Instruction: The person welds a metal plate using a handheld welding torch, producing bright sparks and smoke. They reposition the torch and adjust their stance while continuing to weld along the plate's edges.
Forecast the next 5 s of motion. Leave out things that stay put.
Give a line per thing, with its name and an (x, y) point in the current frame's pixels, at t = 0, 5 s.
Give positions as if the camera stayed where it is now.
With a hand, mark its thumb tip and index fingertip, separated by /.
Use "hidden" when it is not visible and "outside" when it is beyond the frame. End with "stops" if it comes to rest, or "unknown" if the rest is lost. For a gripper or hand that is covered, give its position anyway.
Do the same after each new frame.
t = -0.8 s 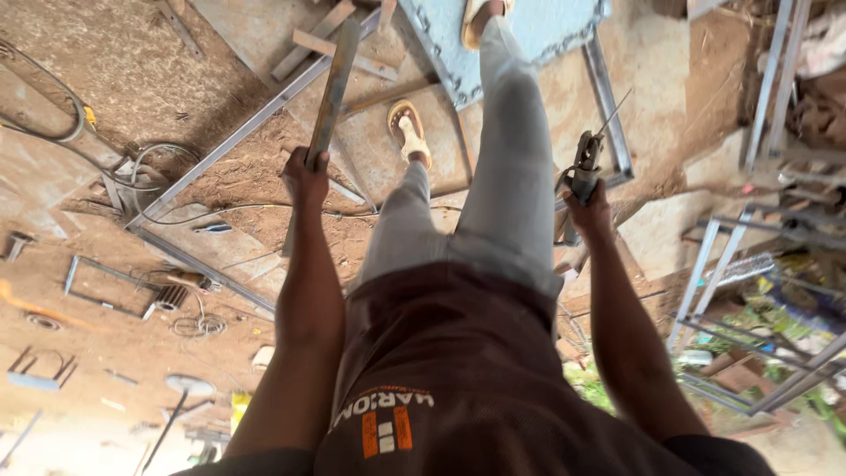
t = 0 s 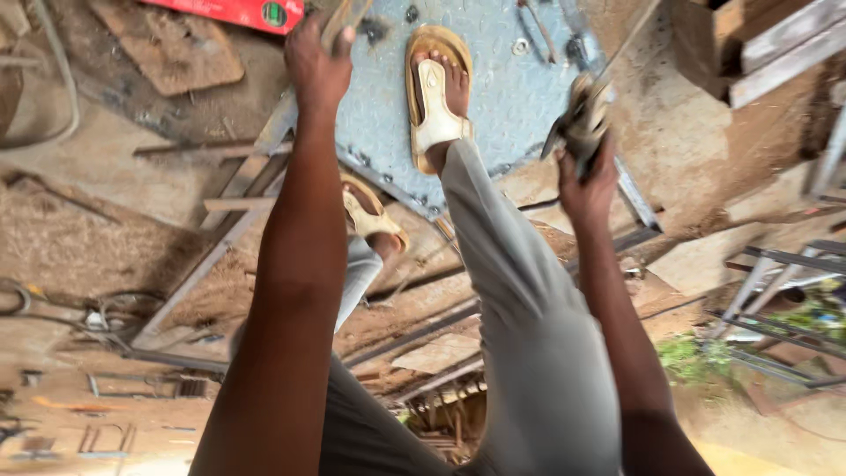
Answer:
flat steel bar: (340, 22) outside
left hand: (351, 36)/(324, 20) outside

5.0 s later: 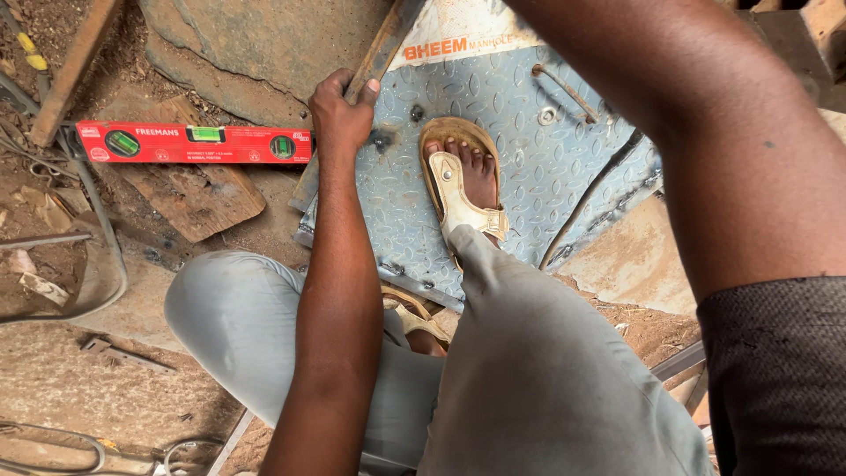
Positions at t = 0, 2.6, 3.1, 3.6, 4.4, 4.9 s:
flat steel bar: (369, 77) (371, 71) (372, 69) (370, 62) (373, 55) (373, 52)
welding electrode holder (torch): hidden hidden (626, 24) (662, 48) (537, 114) (536, 112)
left hand: (376, 83)/(359, 85) (378, 87)/(354, 71) (378, 85)/(353, 66) (377, 74)/(355, 57) stops

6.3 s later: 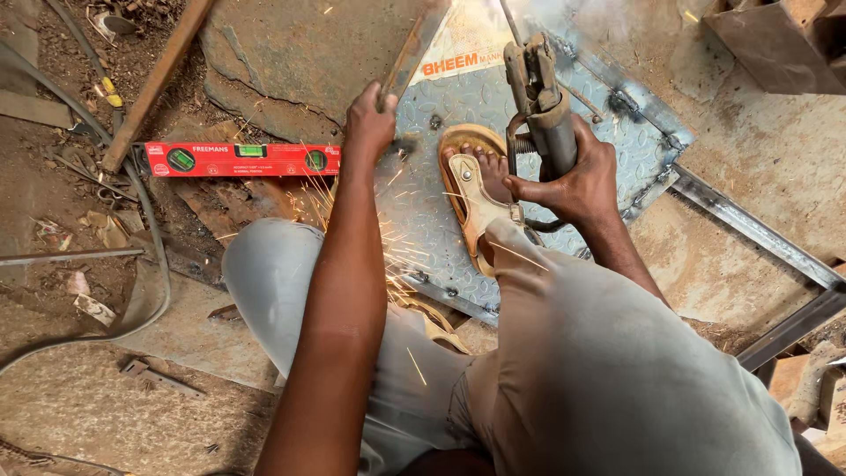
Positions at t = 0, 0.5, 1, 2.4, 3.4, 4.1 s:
flat steel bar: (395, 83) (392, 88) (393, 87) (395, 86) hidden (337, 198)
welding electrode holder (torch): (546, 112) (550, 114) (566, 108) (585, 110) (656, 37) (652, 37)
right hand: (509, 179)/(538, 126) (513, 174)/(541, 118) (523, 170)/(553, 114) (529, 161)/(570, 100) (664, 40)/(684, 26) (528, 78)/(526, 35)

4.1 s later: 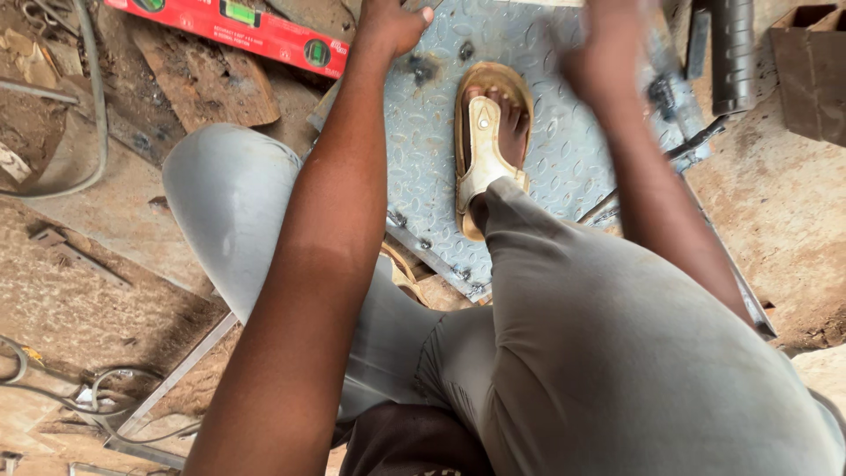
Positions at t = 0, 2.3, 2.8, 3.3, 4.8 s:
flat steel bar: (325, 108) hidden (406, 30) (405, 30) (416, 37)

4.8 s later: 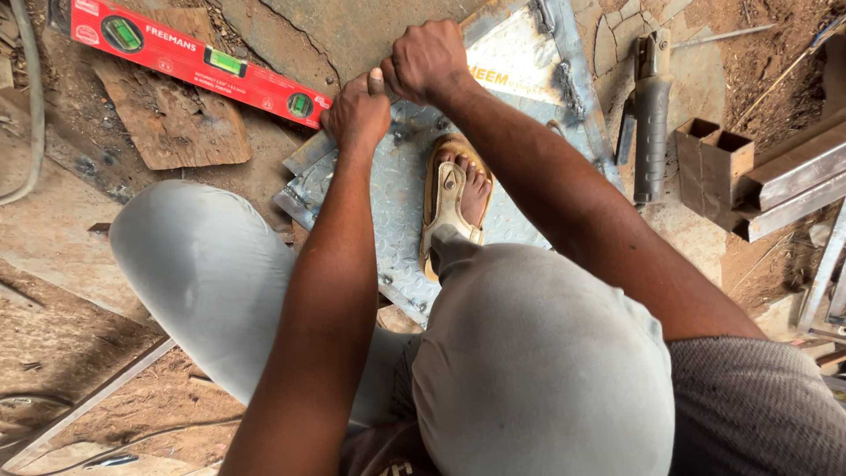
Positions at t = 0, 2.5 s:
flat steel bar: (390, 86) (359, 103)
left hand: (376, 68)/(375, 80) (384, 91)/(374, 95)
right hand: (387, 52)/(418, 71) (627, 62)/(660, 50)

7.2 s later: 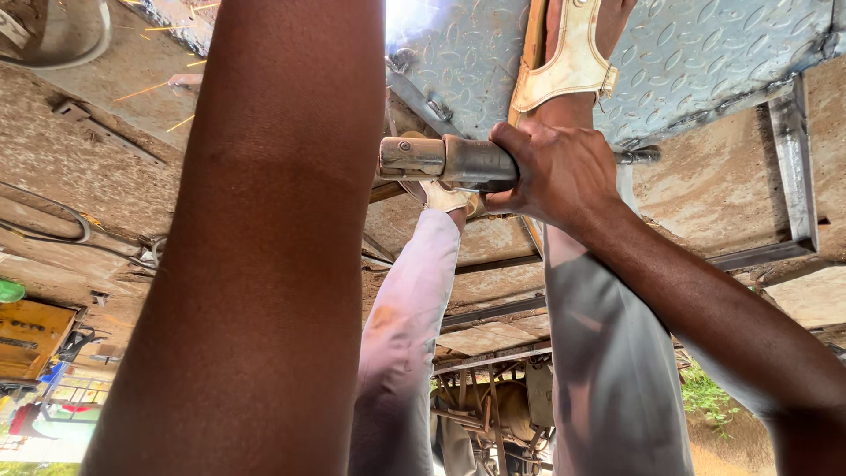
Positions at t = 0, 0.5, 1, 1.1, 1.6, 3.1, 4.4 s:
welding electrode holder (torch): (456, 161) (460, 182) (530, 138) (562, 86) outside outside outside
right hand: (485, 205)/(499, 143) (484, 213)/(502, 158) (535, 179)/(575, 139) (548, 152)/(605, 116) (573, 12)/outside (575, 13)/outside (572, 11)/outside

